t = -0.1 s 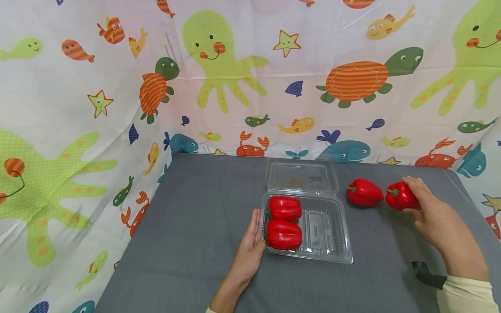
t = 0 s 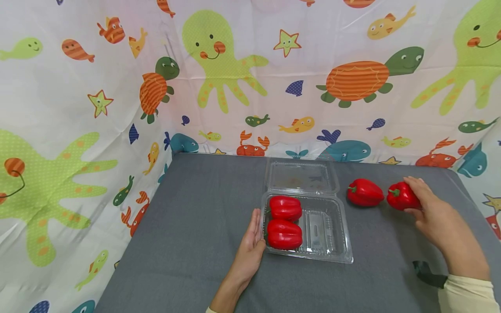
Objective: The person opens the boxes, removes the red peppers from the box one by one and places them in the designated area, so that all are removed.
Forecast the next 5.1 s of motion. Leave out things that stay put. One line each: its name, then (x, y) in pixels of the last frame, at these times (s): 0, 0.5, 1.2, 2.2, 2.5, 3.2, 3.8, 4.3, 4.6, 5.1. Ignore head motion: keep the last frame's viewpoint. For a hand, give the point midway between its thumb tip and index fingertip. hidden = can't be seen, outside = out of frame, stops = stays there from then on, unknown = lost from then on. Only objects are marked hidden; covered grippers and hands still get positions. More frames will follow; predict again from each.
right hand: (404, 196) (406, 197) (403, 198) (404, 197) (404, 195) (375, 192) (318, 216) (287, 233) (283, 233) (283, 234)

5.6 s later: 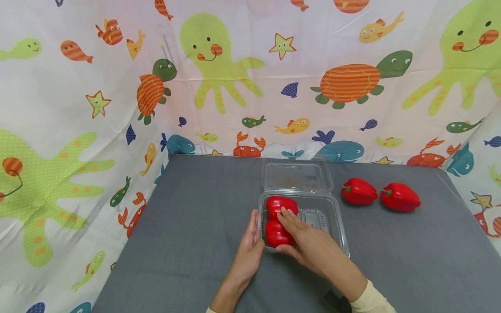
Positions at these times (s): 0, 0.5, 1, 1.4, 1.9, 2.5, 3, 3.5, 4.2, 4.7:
red bell pepper: (282, 234) (282, 234) (282, 234) (284, 234) (283, 233) (284, 233) (284, 234) (285, 233) (287, 232) (295, 221)
right hand: (278, 231) (279, 232) (279, 232) (281, 233) (282, 232) (282, 232) (283, 234) (284, 232) (287, 231) (296, 222)

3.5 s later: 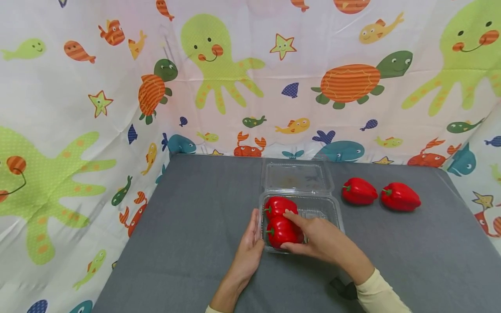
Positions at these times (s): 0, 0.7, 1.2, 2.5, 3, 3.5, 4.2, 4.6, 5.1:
red bell pepper: (285, 232) (287, 231) (296, 221) (344, 199) (361, 199) (369, 205) (370, 214) (367, 216) (368, 218)
right hand: (285, 231) (287, 230) (296, 221) (345, 201) (361, 201) (368, 208) (367, 215) (364, 217) (365, 218)

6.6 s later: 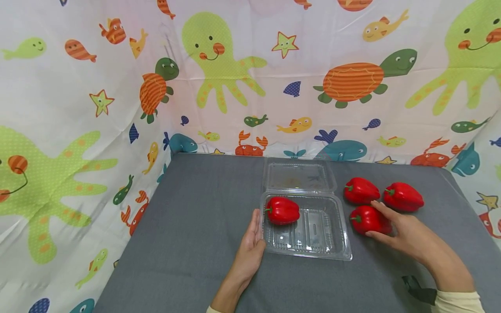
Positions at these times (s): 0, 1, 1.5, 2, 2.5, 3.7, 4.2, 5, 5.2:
right hand: (370, 220) (340, 210) (320, 209) (305, 212) (292, 213) (282, 213) stops

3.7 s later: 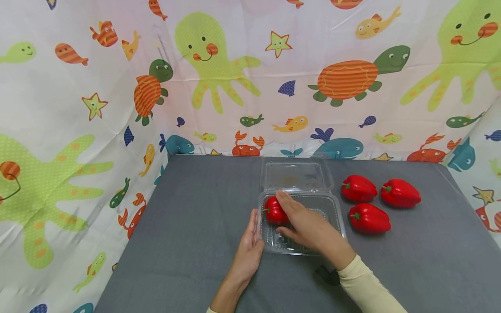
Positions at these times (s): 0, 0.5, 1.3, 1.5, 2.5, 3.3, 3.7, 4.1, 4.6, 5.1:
red bell pepper: (279, 210) (280, 210) (280, 209) (280, 209) (279, 210) (281, 208) (286, 205) (291, 202) (294, 201) (303, 199)
right hand: (279, 212) (278, 209) (277, 208) (277, 208) (278, 208) (282, 207) (288, 205) (292, 203) (296, 202) (305, 200)

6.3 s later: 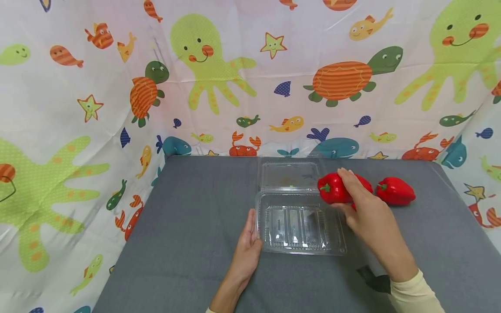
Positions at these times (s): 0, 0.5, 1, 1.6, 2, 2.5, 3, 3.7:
red bell pepper: (335, 189) (351, 188) (368, 187) (385, 190) (396, 195) (405, 206) (406, 214) (404, 217)
right hand: (337, 191) (353, 190) (369, 187) (388, 188) (398, 195) (407, 204) (408, 213) (405, 216)

